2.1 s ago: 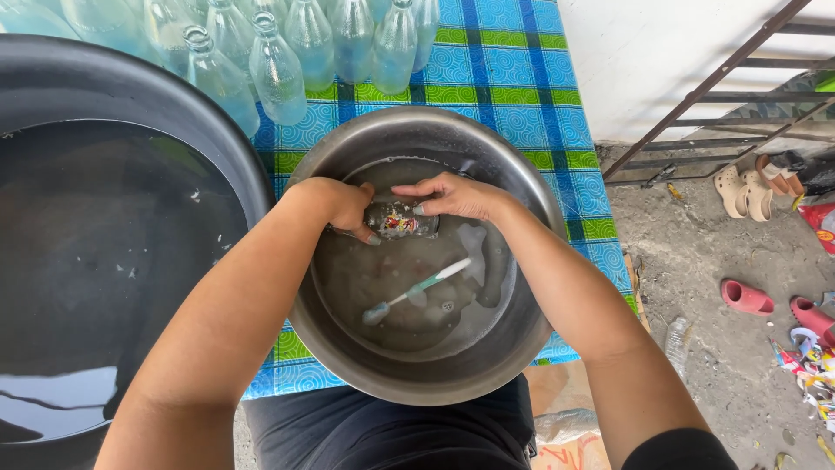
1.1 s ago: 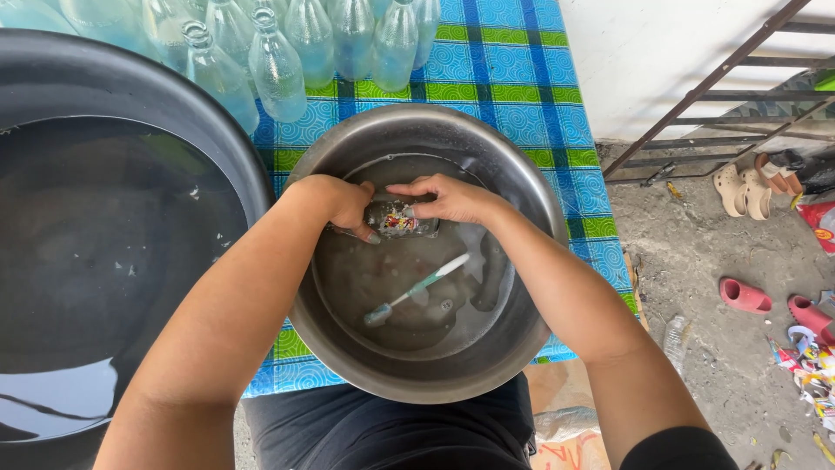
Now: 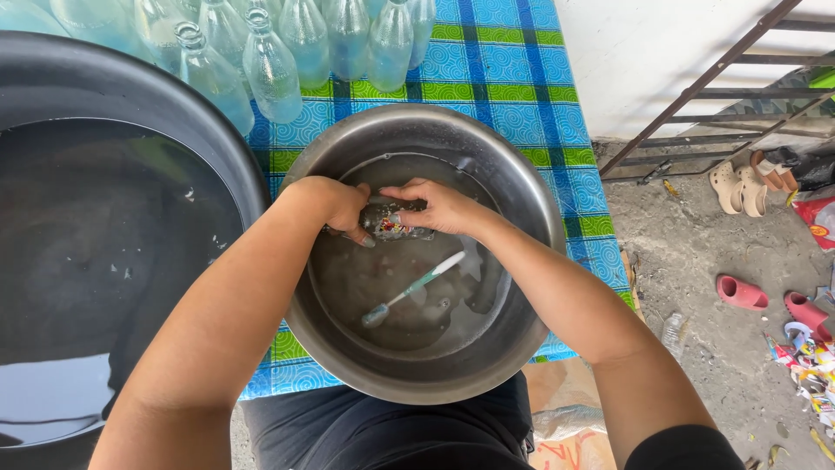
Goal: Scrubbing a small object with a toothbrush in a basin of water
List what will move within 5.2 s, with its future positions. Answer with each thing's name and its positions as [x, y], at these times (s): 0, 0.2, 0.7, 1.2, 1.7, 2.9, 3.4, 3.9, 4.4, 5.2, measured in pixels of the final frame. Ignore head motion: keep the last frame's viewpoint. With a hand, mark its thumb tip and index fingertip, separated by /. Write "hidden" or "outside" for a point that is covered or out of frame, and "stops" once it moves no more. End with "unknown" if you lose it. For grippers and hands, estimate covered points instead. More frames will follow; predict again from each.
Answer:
right hand: [397, 224]/[385, 195] [398, 222]/[385, 196] [390, 220]/[379, 194] [391, 228]/[378, 193] [397, 224]/[379, 193] [391, 225]/[375, 191] [439, 205]/[418, 200] [389, 192]/[384, 198] [384, 196]/[383, 195] [390, 221]/[380, 192]

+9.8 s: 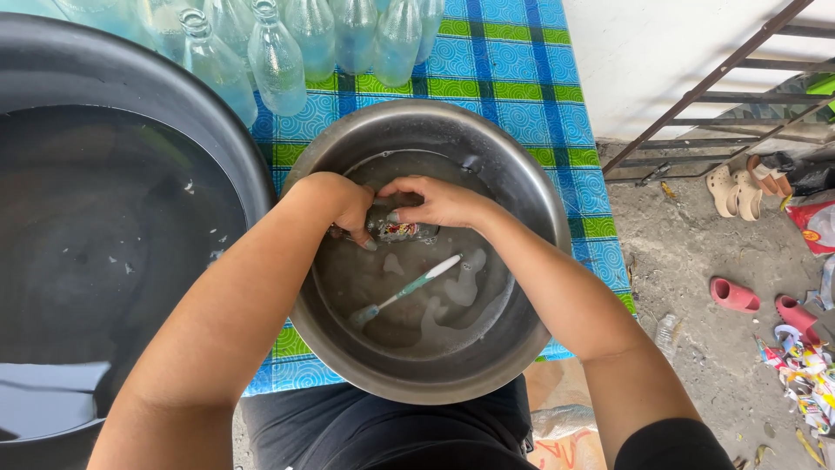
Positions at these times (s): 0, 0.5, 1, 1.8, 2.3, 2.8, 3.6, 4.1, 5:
left hand: [373, 274]/[365, 198] [370, 252]/[369, 201] [369, 274]/[363, 202] [370, 269]/[364, 197] [369, 251]/[371, 196] [371, 272]/[363, 198] [371, 274]/[363, 201] [370, 273]/[362, 202] [366, 252]/[370, 200]
right hand: [391, 221]/[380, 198] [391, 207]/[381, 201] [391, 225]/[380, 199] [410, 227]/[386, 197] [411, 229]/[385, 197] [409, 233]/[385, 198] [416, 232]/[383, 197] [408, 233]/[382, 197] [408, 231]/[383, 198]

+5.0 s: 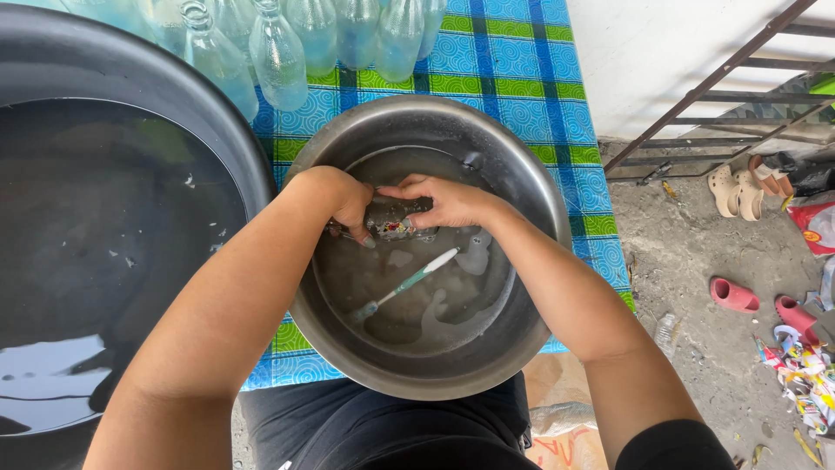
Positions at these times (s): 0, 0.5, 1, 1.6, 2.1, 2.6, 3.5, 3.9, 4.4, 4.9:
left hand: [368, 248]/[372, 196] [374, 270]/[366, 196] [376, 258]/[367, 189] stops
right hand: [410, 227]/[385, 193] [439, 172]/[441, 168] [390, 223]/[381, 187] [391, 225]/[378, 187] [391, 230]/[377, 190] [390, 227]/[377, 189] [404, 224]/[382, 192] [397, 229]/[378, 193] stops

